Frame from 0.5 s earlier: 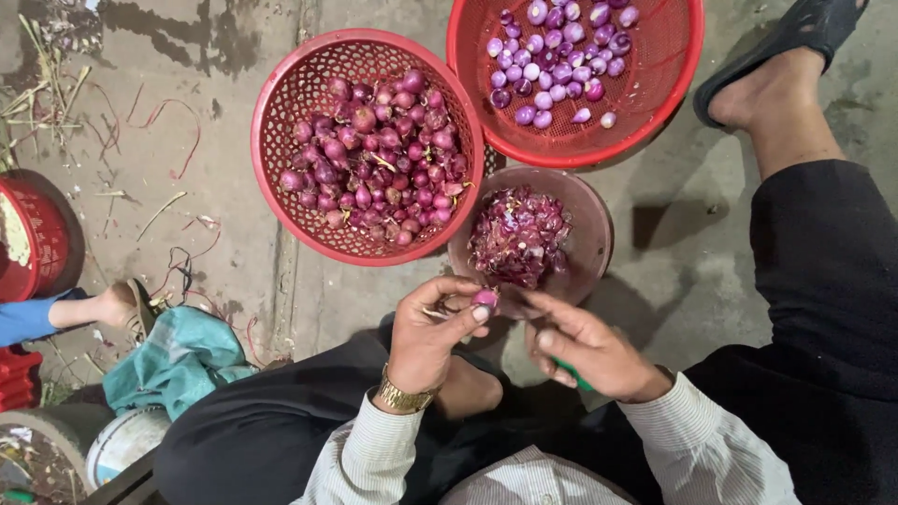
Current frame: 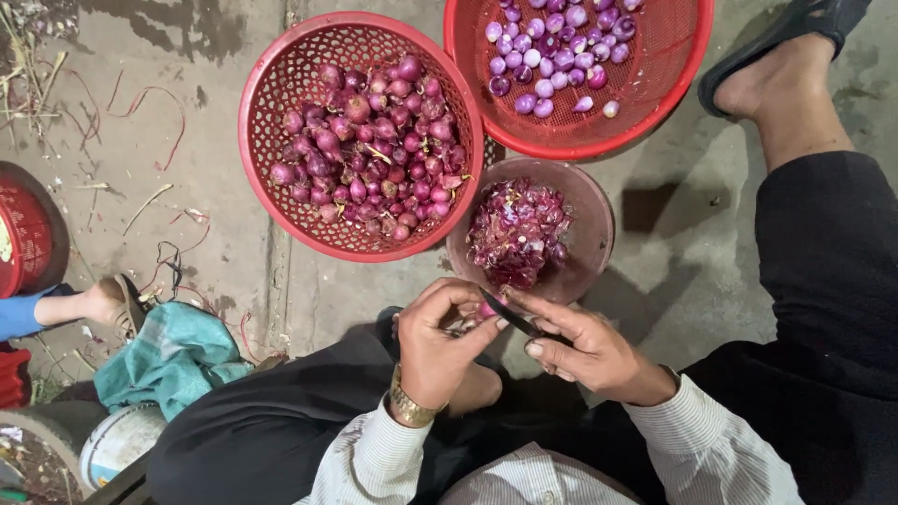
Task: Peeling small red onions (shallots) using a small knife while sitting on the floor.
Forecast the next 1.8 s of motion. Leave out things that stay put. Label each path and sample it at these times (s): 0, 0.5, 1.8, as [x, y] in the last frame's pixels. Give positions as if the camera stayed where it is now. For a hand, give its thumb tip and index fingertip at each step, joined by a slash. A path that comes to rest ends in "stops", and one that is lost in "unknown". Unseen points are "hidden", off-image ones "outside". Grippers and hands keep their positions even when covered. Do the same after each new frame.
left hand: [508, 321]/[488, 305] [499, 304]/[495, 279] [509, 306]/[491, 296]
right hand: [532, 346]/[511, 296] [541, 313]/[525, 282] [527, 337]/[516, 292]

